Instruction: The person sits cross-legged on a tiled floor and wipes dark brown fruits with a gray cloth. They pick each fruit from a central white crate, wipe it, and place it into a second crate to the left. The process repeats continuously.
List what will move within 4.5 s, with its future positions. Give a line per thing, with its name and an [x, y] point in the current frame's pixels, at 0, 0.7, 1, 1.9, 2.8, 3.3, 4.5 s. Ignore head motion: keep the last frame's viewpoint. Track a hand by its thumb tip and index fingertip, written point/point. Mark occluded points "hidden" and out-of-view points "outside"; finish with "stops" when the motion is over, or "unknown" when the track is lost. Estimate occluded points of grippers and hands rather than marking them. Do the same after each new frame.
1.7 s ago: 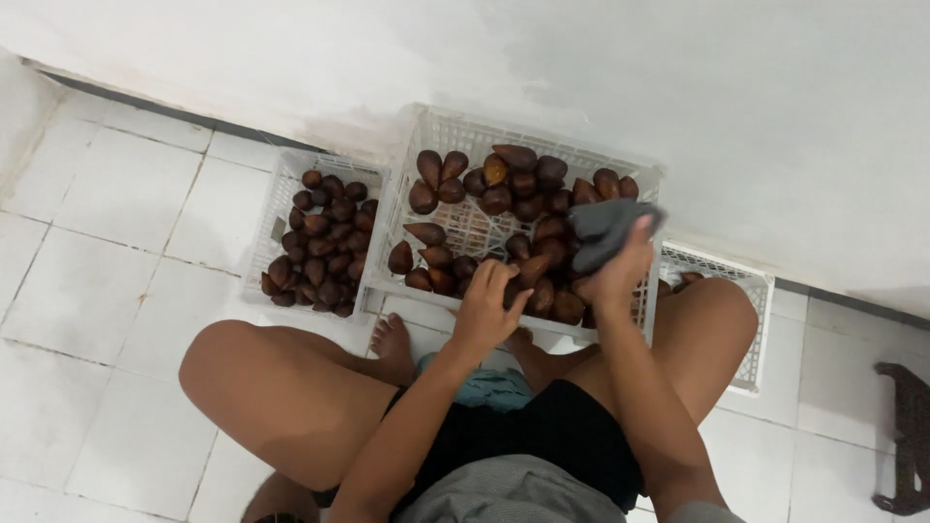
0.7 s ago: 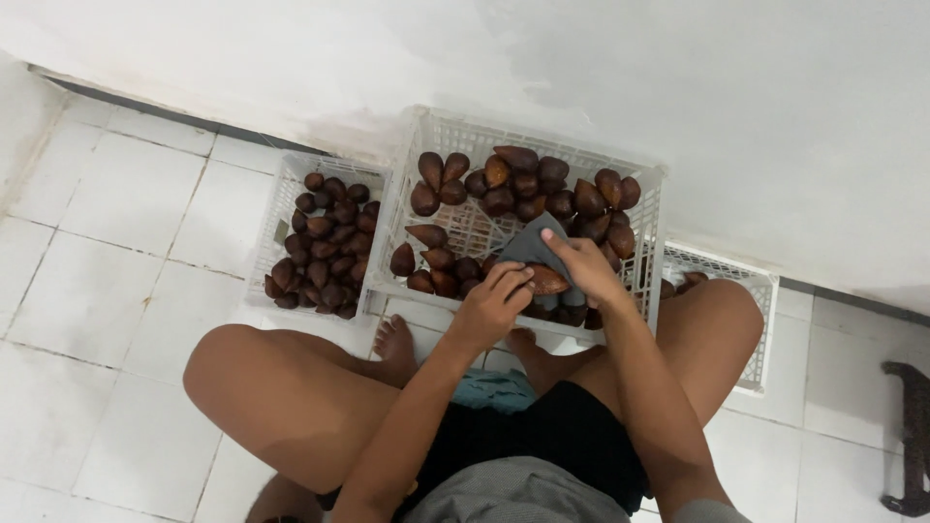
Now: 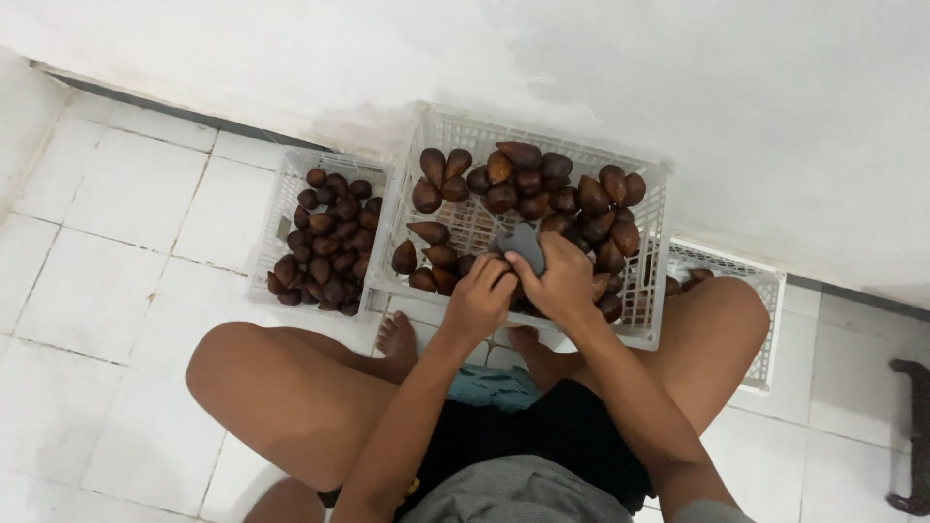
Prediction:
gray cloth: [522, 247] [555, 219] [474, 235] [266, 226] [286, 209] [270, 217] [470, 299]
dark brown salak fruit: [528, 269] [504, 256] [430, 252] [226, 219] hidden hidden hidden
left hand: [513, 270]/[511, 285] [489, 271]/[477, 249] [406, 247]/[410, 226] [196, 197]/[204, 189] [189, 193]/[171, 177] [207, 205]/[192, 186] [461, 276]/[441, 277]
right hand: [509, 255]/[534, 244] [568, 211]/[563, 205] [462, 263]/[468, 224] [241, 216]/[257, 220] [313, 215]/[330, 229] [271, 214]/[297, 228] [482, 280]/[470, 257]

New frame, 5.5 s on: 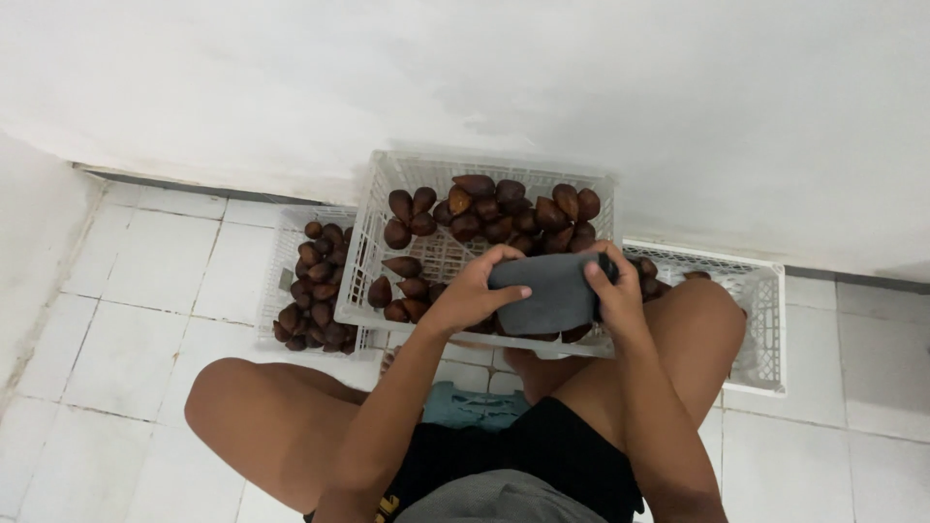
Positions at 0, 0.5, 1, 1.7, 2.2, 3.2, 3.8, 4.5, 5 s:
gray cloth: [549, 293] [577, 257] [616, 239] [531, 255] [547, 261] [553, 247] [540, 257] [538, 256] [511, 269]
dark brown salak fruit: hidden hidden hidden [506, 243] [524, 264] [488, 255] [501, 264] [515, 260] [487, 261]
left hand: [528, 290]/[528, 263] [513, 251]/[489, 232] [459, 302]/[466, 281] [512, 252]/[513, 236] [517, 273]/[523, 247] [479, 260]/[479, 249] [495, 274]/[488, 254] [504, 277]/[492, 267] [500, 274]/[490, 250]
right hand: [582, 258]/[580, 257] [591, 235]/[591, 233] [635, 213]/[633, 215] [532, 293]/[541, 223] [567, 225]/[529, 233] [568, 245]/[560, 206] [527, 223]/[544, 221] [534, 227]/[543, 224] [495, 295]/[503, 241]

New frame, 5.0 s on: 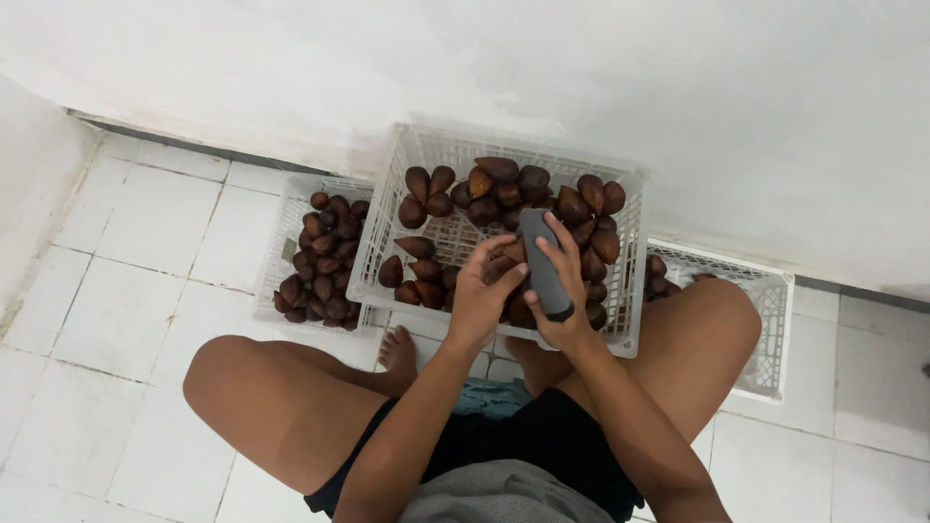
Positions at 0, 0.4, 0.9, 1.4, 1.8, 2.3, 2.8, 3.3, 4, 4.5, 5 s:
gray cloth: [543, 263] [542, 272] [549, 262] [550, 255] [536, 255] [536, 251] [538, 250] [537, 257] [526, 267] [536, 259] [518, 285]
dark brown salak fruit: [513, 251] [506, 242] [504, 248] [507, 252] [508, 254] [507, 248] [509, 254] [503, 256] [495, 259] [494, 259] [494, 276]
left hand: [527, 266]/[517, 239] [508, 258]/[504, 238] [507, 256]/[503, 232] [500, 257]/[503, 238] [505, 262]/[505, 240] [505, 262]/[504, 240] [504, 260]/[508, 243] [496, 266]/[498, 249] [497, 265]/[495, 249] [485, 259]/[492, 249] [501, 284]/[487, 263]
right hand: [525, 289]/[537, 233] [518, 309]/[533, 247] [544, 285]/[547, 230] [546, 267]/[553, 219] [531, 261]/[531, 224] [529, 258]/[529, 222] [532, 259]/[533, 222] [530, 276]/[537, 226] [522, 291]/[529, 239] [537, 274]/[545, 236] [497, 293]/[506, 266]

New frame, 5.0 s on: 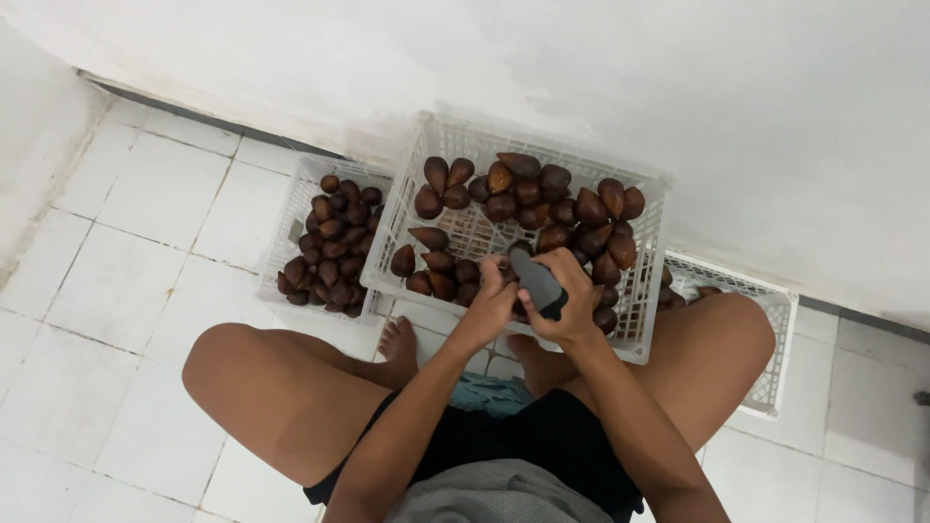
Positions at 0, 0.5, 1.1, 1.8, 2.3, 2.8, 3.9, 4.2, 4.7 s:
gray cloth: [538, 282] [607, 265] [608, 264] [575, 245] [340, 194] [283, 301] [253, 219] [273, 214] [283, 213]
dark brown salak fruit: [510, 272] [530, 277] [541, 278] [390, 224] [265, 202] hidden hidden hidden hidden
left hand: [517, 280]/[502, 258] [527, 282]/[516, 269] [541, 282]/[526, 261] [390, 227]/[391, 206] [282, 192]/[276, 184] [258, 260]/[259, 238] [211, 220]/[184, 194] [217, 216]/[195, 193] [225, 217]/[202, 195]
right hand: [517, 288]/[526, 261] [591, 261]/[592, 260] [607, 260]/[631, 263] [561, 239]/[590, 230] [331, 189]/[338, 132] [284, 262]/[268, 239] [280, 214]/[299, 230] [320, 210]/[338, 223] [316, 194]/[331, 205]

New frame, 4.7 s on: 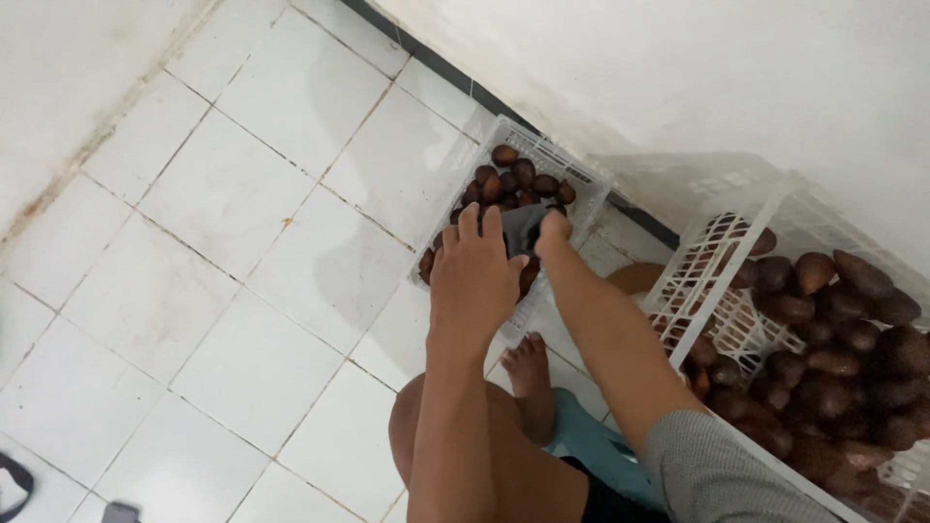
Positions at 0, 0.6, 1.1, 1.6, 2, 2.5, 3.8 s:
gray cloth: [522, 228] [541, 276] [737, 425] outside outside outside outside
dark brown salak fruit: [923, 417] [923, 417] [923, 417] [923, 417] [923, 417] hidden outside
left hand: [524, 260]/[490, 212] [591, 277]/[529, 228] [711, 411]/[702, 367] [852, 517]/[843, 506] outside outside outside
right hand: [532, 195]/[532, 206] [563, 241]/[564, 208] [783, 462]/[833, 354] outside outside outside outside

